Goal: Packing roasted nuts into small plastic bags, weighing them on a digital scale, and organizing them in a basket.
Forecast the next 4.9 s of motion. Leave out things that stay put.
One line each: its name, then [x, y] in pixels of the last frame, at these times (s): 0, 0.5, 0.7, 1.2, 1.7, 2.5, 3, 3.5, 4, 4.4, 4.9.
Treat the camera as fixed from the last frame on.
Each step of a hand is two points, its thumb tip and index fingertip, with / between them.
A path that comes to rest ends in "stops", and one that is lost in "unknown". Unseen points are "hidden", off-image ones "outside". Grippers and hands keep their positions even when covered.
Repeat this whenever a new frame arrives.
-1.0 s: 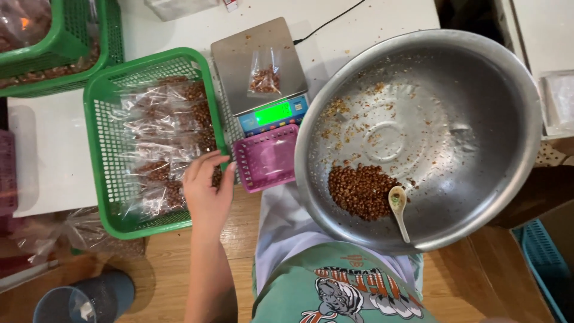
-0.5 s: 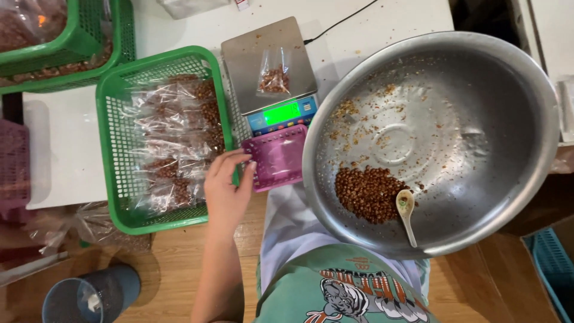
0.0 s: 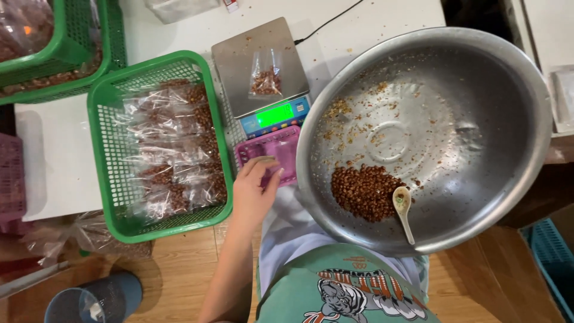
white soup spoon: [403, 209] [405, 206] [405, 206] [410, 204] [421, 179] [382, 187] [433, 192] [399, 205] [431, 187] [405, 205] [394, 198]
small clear bag of nuts: [265, 75] [265, 75] [265, 75] [265, 75] [265, 75] [265, 75] [265, 75] [265, 75] [265, 75] [271, 62] [150, 144]
small clear bag of nuts: hidden hidden hidden hidden [283, 160] [266, 153] [375, 197] [374, 202] [303, 125] [270, 84] [270, 84]
left hand: [282, 171]/[280, 164] [278, 176]/[274, 154] [275, 170]/[272, 157] [275, 162]/[275, 153] [277, 158]/[280, 155] [244, 157]/[251, 159] [361, 200]/[361, 201] [384, 218]/[388, 190] [298, 105]/[307, 112] [269, 48]/[262, 45] [130, 132]/[125, 131]
right hand: [509, 278]/[491, 244] [403, 230]/[412, 223] [404, 230]/[412, 222] [423, 221]/[430, 219] [441, 183]/[438, 184] [392, 173]/[387, 181] [474, 184]/[461, 185] [416, 217]/[407, 212] [469, 196]/[463, 191] [432, 207]/[427, 201] [410, 190]/[416, 192]

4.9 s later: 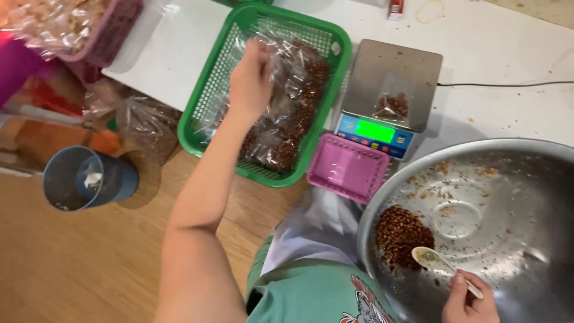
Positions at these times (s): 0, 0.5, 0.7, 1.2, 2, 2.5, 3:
white soup spoon: [441, 266] [431, 259] [437, 250] [454, 237] [450, 245] [420, 235] [469, 264]
small clear bag of nuts: [280, 85] [263, 124] hidden hidden hidden hidden hidden
small clear plastic bag: hidden hidden hidden hidden [330, 168] [354, 163] [436, 247]
left hand: [271, 64]/[269, 61] [263, 120]/[239, 101] [313, 127]/[304, 118] [339, 171]/[332, 152] [335, 171]/[332, 154] [342, 156]/[348, 155] [424, 251]/[424, 245]
right hand: [460, 270]/[459, 274] [441, 268]/[443, 263] [452, 264]/[450, 256] [452, 254]/[443, 244] [463, 248]/[449, 257] [430, 230]/[420, 236] [504, 276]/[490, 270]

